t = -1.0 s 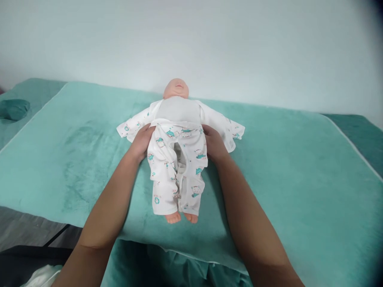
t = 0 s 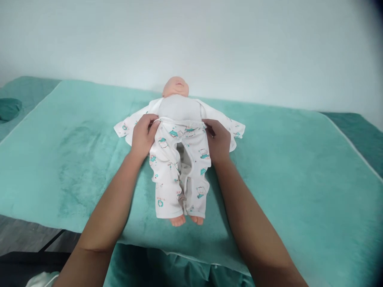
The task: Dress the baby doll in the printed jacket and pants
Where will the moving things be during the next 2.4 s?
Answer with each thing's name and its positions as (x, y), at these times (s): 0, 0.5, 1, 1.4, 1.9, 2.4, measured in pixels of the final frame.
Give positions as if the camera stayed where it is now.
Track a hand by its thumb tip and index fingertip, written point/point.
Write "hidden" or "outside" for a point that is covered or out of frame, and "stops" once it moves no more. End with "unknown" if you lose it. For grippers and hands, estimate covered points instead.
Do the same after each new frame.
white printed baby pants: (180, 167) (181, 163) (181, 158) (181, 157) (181, 154) (181, 154)
left hand: (158, 122)/(159, 121) (159, 112)/(160, 114) (159, 107)/(157, 111) (162, 105)/(160, 110) (158, 102)/(156, 106) (158, 106)/(163, 105)
right hand: (205, 129)/(199, 123) (198, 119)/(198, 117) (191, 106)/(193, 111) (191, 104)/(192, 108) (192, 101)/(195, 104) (194, 107)/(189, 106)

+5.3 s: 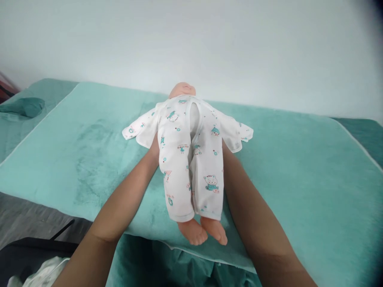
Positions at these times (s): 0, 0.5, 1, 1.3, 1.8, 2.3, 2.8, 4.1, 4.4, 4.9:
baby doll: hidden hidden (183, 131) (181, 135) (181, 137) (183, 142) stops
white printed baby pants: hidden hidden (182, 156) (182, 161) (183, 163) (185, 175) (179, 183) (178, 173) stops

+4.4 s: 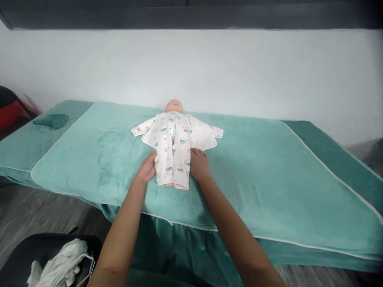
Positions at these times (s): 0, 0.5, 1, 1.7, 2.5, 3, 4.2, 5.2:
left hand: (157, 149)/(163, 146) (159, 150)/(162, 144) (168, 152)/(169, 147) (165, 154)/(165, 154) (147, 141)/(146, 141) (149, 141)/(143, 136) (174, 122)/(170, 118) (177, 112)/(178, 114)
right hand: (187, 157)/(186, 154) (190, 158)/(187, 159) (187, 160)/(185, 156) (187, 159)/(186, 156) (208, 141)/(212, 141) (183, 130)/(182, 132) (192, 113)/(192, 113) (180, 116)/(184, 118)

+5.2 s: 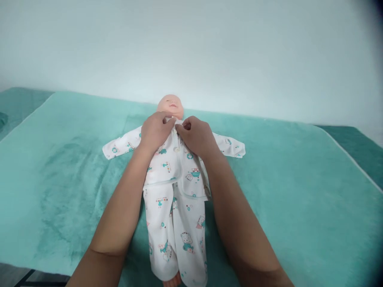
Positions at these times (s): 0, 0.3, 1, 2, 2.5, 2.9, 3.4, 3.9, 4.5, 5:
left hand: (173, 120)/(174, 120) (170, 119)/(173, 120) (167, 118)/(172, 111) (167, 121)/(167, 109) (167, 120)/(167, 109) (167, 121)/(168, 110) (167, 119)/(166, 109) (165, 120)/(167, 112) (169, 135)/(169, 136) (176, 134)/(175, 134)
right hand: (177, 126)/(184, 130) (177, 112)/(176, 118) (170, 122)/(173, 118) (170, 131)/(171, 123) (175, 126)/(170, 127) (178, 125)/(169, 123) (178, 126)/(169, 124) (178, 125)/(177, 129) (172, 137)/(176, 141) (179, 136)/(179, 137)

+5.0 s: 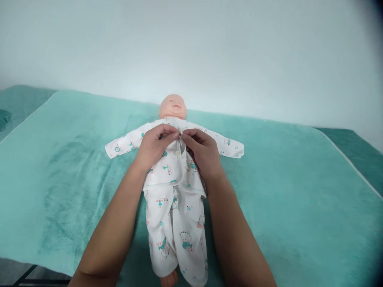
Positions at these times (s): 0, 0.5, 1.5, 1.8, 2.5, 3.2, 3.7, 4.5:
left hand: (179, 134)/(178, 134) (177, 135)/(176, 129) (176, 133)/(175, 129) (176, 133)/(175, 130) (175, 133)/(173, 128) (176, 135)/(175, 131) (173, 140)/(177, 132) (174, 134)/(171, 131)
right hand: (181, 136)/(181, 137) (183, 132)/(181, 132) (182, 132)/(180, 133) (180, 135)/(180, 132) stops

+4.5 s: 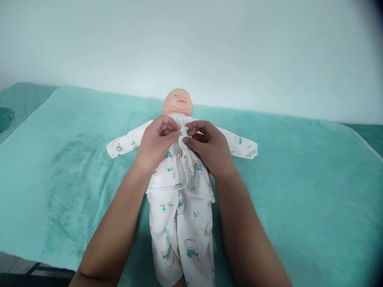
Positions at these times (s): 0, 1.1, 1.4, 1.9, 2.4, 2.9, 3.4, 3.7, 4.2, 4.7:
left hand: (178, 134)/(176, 130) (183, 158)/(180, 160) (182, 155)/(178, 158) (186, 157)/(182, 163) (185, 161)/(183, 163) (186, 159)/(185, 162) (188, 159)/(180, 161) (191, 161)/(183, 162) (180, 161)/(185, 156) (181, 164)/(184, 162)
right hand: (183, 140)/(186, 128) (189, 159)/(191, 165) (201, 155)/(200, 161) (194, 154)/(195, 167) (192, 156)/(194, 164) (188, 159)/(191, 168) (185, 163)/(188, 163) (182, 165)/(190, 161) (182, 165)/(191, 162) (187, 160)/(190, 158)

